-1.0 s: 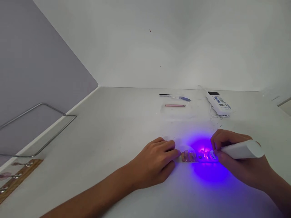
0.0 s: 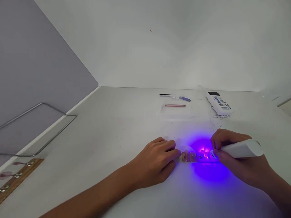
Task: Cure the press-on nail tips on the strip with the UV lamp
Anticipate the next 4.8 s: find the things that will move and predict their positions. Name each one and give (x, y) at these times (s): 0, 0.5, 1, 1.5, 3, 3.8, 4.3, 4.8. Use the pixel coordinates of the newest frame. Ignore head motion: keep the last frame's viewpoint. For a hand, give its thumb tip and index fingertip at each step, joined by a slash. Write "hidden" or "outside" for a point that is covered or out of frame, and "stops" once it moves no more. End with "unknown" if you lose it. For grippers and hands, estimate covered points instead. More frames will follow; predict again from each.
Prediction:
white handheld UV nail lamp: (238, 150) (245, 148) (251, 145) (241, 151) stops
right hand: (215, 148)/(220, 156) (222, 139)/(228, 152) (228, 138)/(236, 148) (218, 145)/(225, 154) (213, 145)/(219, 156) stops

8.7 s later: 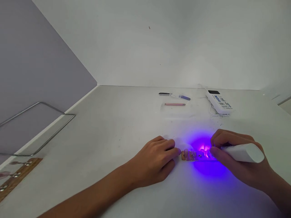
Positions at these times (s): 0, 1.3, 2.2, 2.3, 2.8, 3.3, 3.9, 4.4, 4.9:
white handheld UV nail lamp: (238, 153) (237, 153) (238, 153) (238, 152) (239, 152) (244, 150) (244, 148) (250, 147) (242, 150)
right hand: (210, 146)/(216, 156) (210, 146)/(217, 158) (211, 148)/(218, 159) (210, 147)/(217, 158) (212, 146)/(218, 157) (216, 140)/(222, 154) (218, 142)/(225, 154) (226, 142)/(233, 151) (215, 144)/(222, 156)

